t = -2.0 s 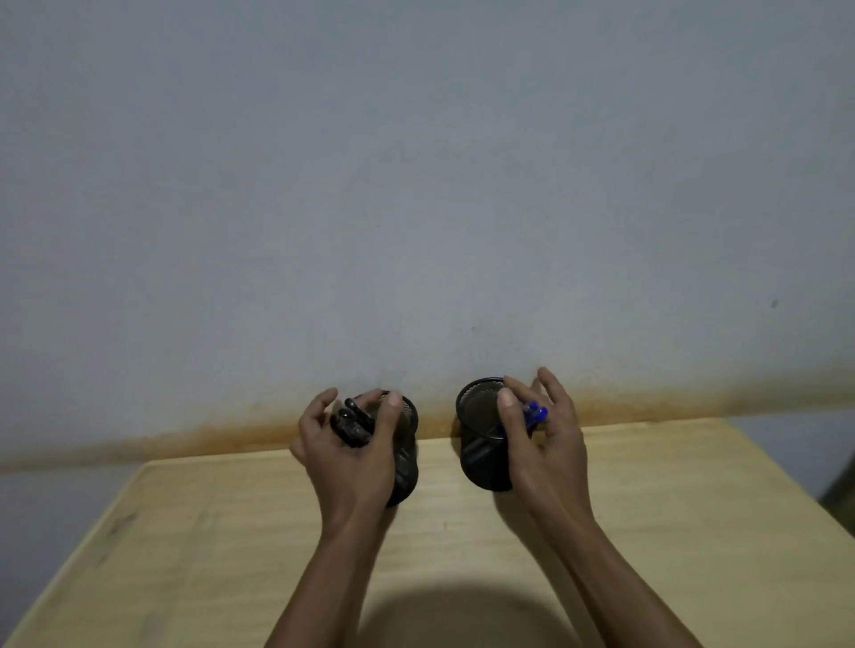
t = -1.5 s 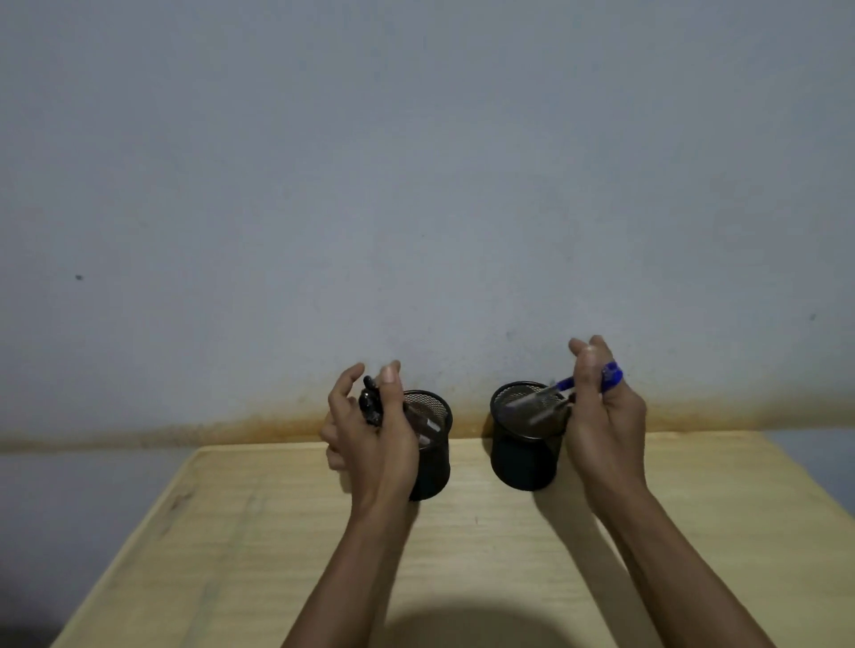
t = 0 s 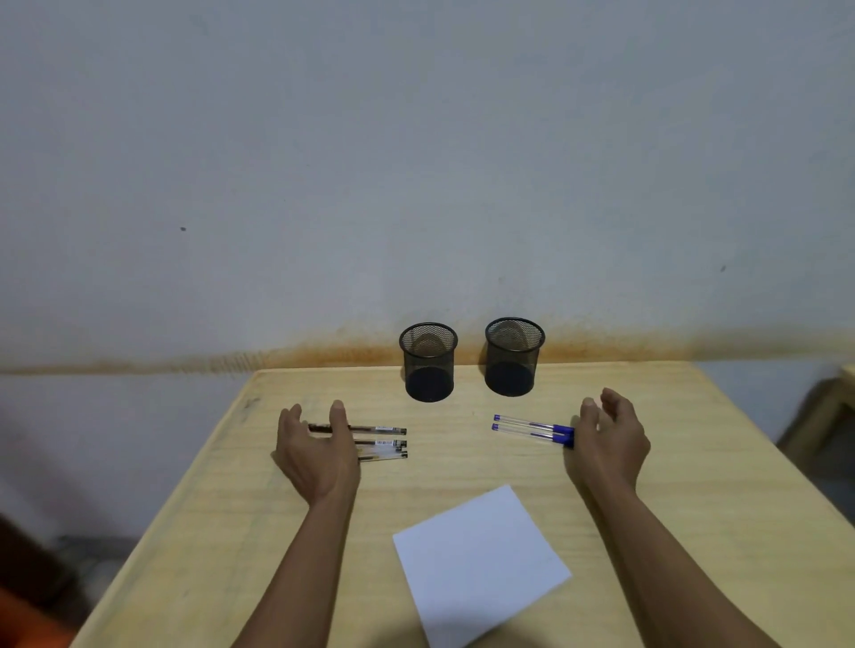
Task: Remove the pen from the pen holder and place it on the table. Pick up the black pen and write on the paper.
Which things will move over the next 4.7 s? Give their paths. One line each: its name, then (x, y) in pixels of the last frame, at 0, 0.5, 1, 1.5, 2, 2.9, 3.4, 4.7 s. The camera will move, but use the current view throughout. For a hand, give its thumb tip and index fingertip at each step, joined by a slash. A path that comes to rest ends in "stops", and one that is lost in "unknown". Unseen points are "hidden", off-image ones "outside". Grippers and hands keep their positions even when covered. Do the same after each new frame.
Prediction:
black pen: (358, 429) (355, 432) (355, 432) (358, 448) (487, 439) (602, 420) (555, 492) (469, 529)
clear pen cap with black clip: hidden hidden hidden hidden (423, 456) (357, 472) (359, 487) (359, 487)
left hand: (337, 404)/(302, 411) (335, 448)/(311, 432) (333, 484)/(274, 465) (301, 480)/(259, 457) (433, 465)/(435, 447) (364, 482)/(363, 487) (390, 521)/(381, 498) (408, 579)/(395, 530)
right hand: (594, 402)/(602, 394) (499, 415)/(498, 397) (374, 452)/(376, 449) (382, 447)/(388, 444) (519, 431)/(529, 424) (591, 417)/(583, 422) (510, 492)/(526, 492) (408, 544)/(423, 546)

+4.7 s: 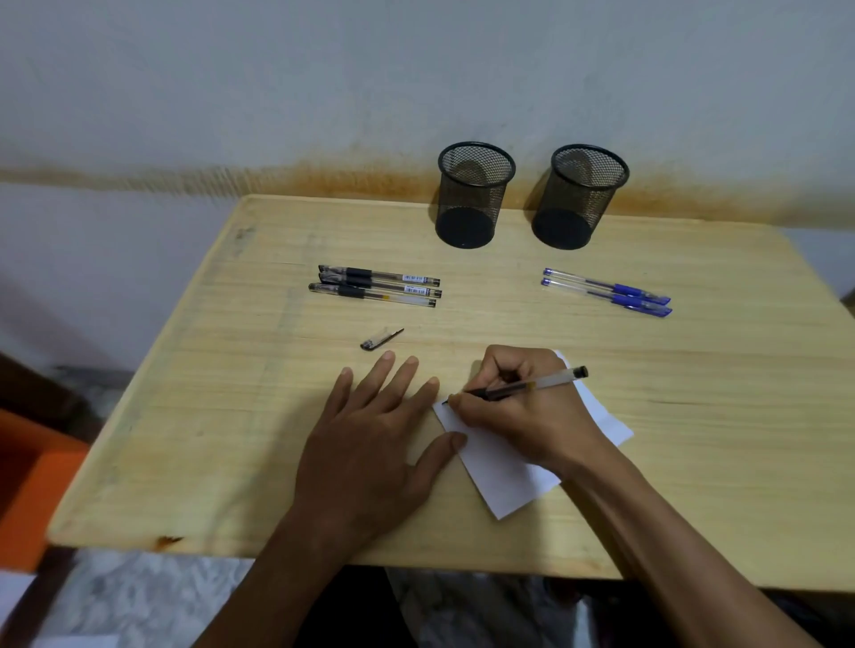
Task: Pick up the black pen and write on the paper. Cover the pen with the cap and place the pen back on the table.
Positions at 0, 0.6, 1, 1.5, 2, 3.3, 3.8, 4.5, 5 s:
black pen: (517, 386) (520, 387) (523, 387) (527, 384) (529, 385) (609, 339) (670, 326) (645, 319) (566, 331)
clear pen cap with black clip: (381, 339) (381, 339) (381, 339) (381, 339) (381, 339) (430, 324) (509, 334) (518, 330) (475, 320)
left hand: (454, 432)/(431, 383) (454, 432)/(433, 382) (455, 433)/(433, 382) (455, 432)/(433, 382) (454, 433)/(434, 381) (438, 330)/(440, 326) (527, 346)/(538, 333) (543, 344)/(555, 329) (499, 329)/(512, 320)
right hand: (455, 398)/(476, 402) (460, 402)/(486, 407) (462, 401)/(484, 406) (467, 397)/(488, 405) (471, 396)/(496, 406) (580, 337)/(576, 332) (639, 316)/(637, 323) (629, 309)/(609, 314) (605, 334)/(621, 321)

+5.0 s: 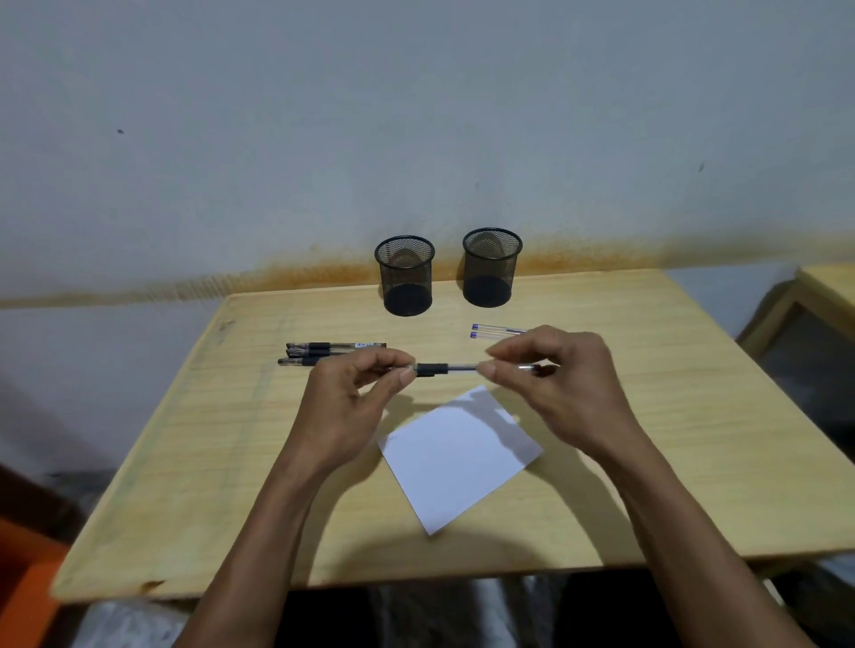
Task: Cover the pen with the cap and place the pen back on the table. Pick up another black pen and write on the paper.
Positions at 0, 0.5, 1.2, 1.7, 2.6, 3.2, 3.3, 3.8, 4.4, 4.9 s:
black pen: (461, 367) (457, 330) (451, 339) stops
black pen with barcode label: (337, 345) (337, 345) (337, 345) (333, 344) (466, 359) (493, 353) (532, 328) (491, 359) (474, 408) (462, 388)
clear pen cap with black clip: (403, 370) (440, 303) hidden hidden hidden hidden hidden hidden hidden hidden
clear pen cap with black clip: hidden hidden hidden hidden (415, 377) (438, 381) (406, 385) (362, 392) (353, 392) (353, 392)
left hand: (409, 372)/(415, 363) (358, 377)/(326, 367) (353, 383)/(300, 367) (352, 383)/(301, 368) (425, 382)/(419, 361) (436, 383)/(441, 386) (397, 387)/(403, 396) (354, 389)/(351, 382) (410, 459)/(404, 427) (391, 440)/(394, 427)
right hand: (482, 365)/(491, 354) (464, 330)/(467, 342) (377, 332)/(387, 329) (351, 335)/(360, 335) (492, 348)/(499, 343) (467, 353)/(456, 364) (506, 323)/(497, 334) (463, 359)/(456, 370) (425, 427)/(428, 417) (417, 414)/(423, 408)

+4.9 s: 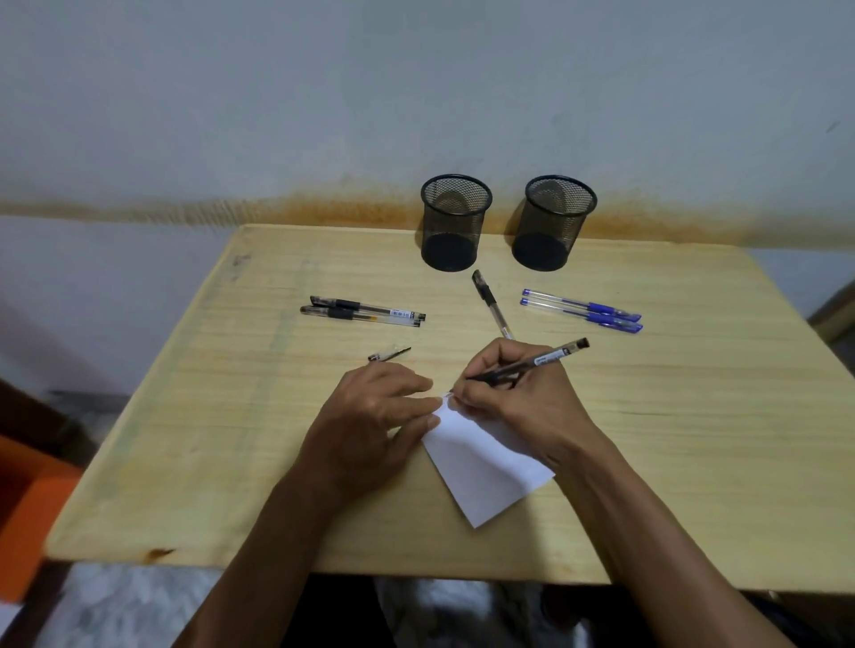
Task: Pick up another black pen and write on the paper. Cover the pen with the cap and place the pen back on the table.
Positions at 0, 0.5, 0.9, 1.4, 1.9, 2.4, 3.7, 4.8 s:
black pen with barcode label: (521, 366) (546, 365) (534, 366) (508, 380) (504, 384) (508, 382) (528, 378) (634, 359)
clear pen cap with black clip: (387, 354) (387, 354) (387, 354) (387, 354) (387, 354) (387, 354) (389, 354) (466, 360)
left hand: (431, 415)/(433, 399) (419, 393)/(421, 404) (426, 420)/(422, 404) (441, 437)/(416, 404) (437, 431)/(420, 393) (438, 431)/(421, 393) (395, 363)/(380, 380) (466, 375)/(471, 358)
right hand: (464, 390)/(472, 384) (478, 364)/(487, 359) (473, 371)/(478, 364) (453, 399)/(460, 396) (456, 401)/(467, 403) (453, 400)/(467, 403) (476, 391)/(489, 391) (570, 352)/(574, 351)

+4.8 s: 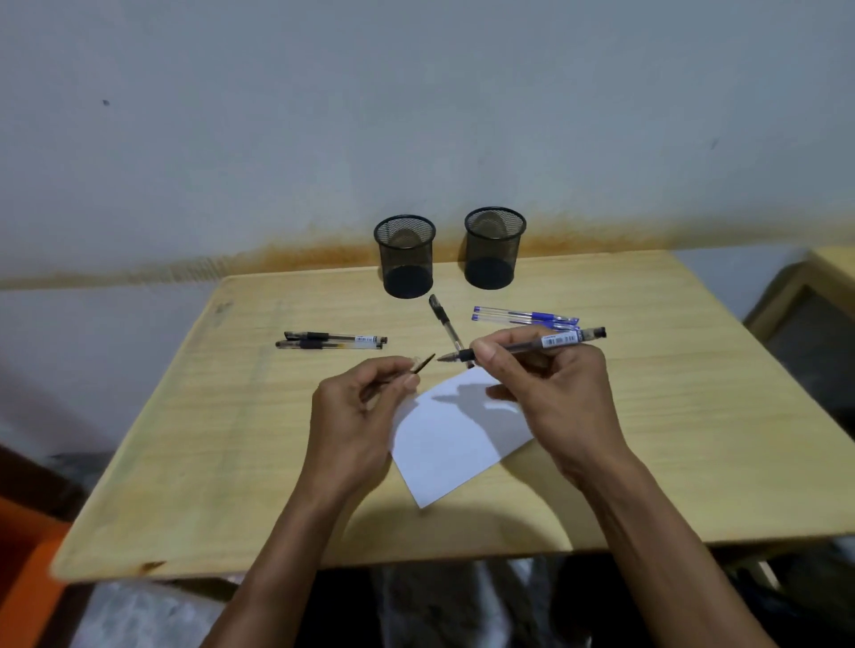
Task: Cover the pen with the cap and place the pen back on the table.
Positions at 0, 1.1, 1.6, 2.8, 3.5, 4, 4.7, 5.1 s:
black pen with barcode label: (522, 346) (549, 371) (532, 384) outside hidden hidden hidden hidden
clear pen cap with black clip: (414, 370) (467, 390) (478, 379) hidden hidden hidden hidden hidden
left hand: (409, 380)/(412, 366) (463, 400)/(471, 385) (482, 383)/(490, 369) outside/(819, 407) outside/(818, 412) outside/(817, 425) (587, 357)/(582, 327) (351, 373)/(341, 357)
right hand: (479, 348)/(485, 347) (503, 380)/(506, 379) (519, 385)/(516, 375) outside outside outside (689, 352)/(692, 329) (423, 324)/(427, 310)

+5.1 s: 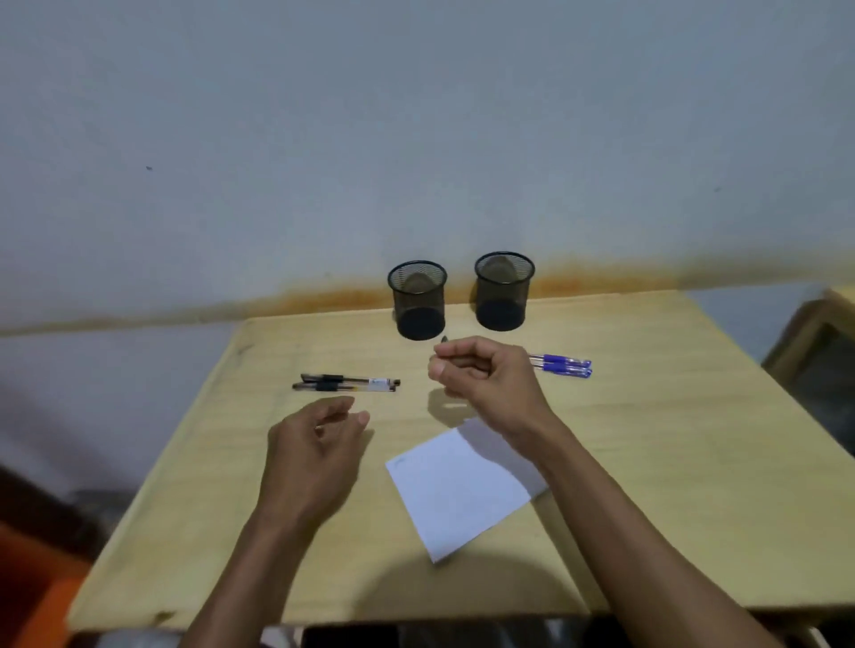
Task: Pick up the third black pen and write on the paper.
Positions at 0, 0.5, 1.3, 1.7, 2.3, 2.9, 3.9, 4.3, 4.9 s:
black pen with barcode label: (350, 379) (346, 378) (370, 363) (499, 386) (568, 355) (489, 393) (465, 423) stops
clear pen cap with black clip: hidden hidden (326, 367) (446, 410) (360, 413) hidden (347, 428) stops
left hand: (364, 418)/(354, 401) (349, 435)/(340, 423) (333, 417)/(310, 384) (444, 418)/(448, 407) (354, 417)/(358, 413) (379, 438)/(375, 422) (418, 487)/(395, 456) (414, 481)/(397, 440) (412, 476)/(398, 436)
right hand: (434, 370)/(437, 356) (366, 367)/(368, 373) (395, 362)/(397, 363) (517, 373)/(525, 361) (547, 350)/(537, 359) (471, 384)/(462, 402) (423, 445)/(432, 440) (420, 444)/(429, 445) (426, 444)/(433, 447)

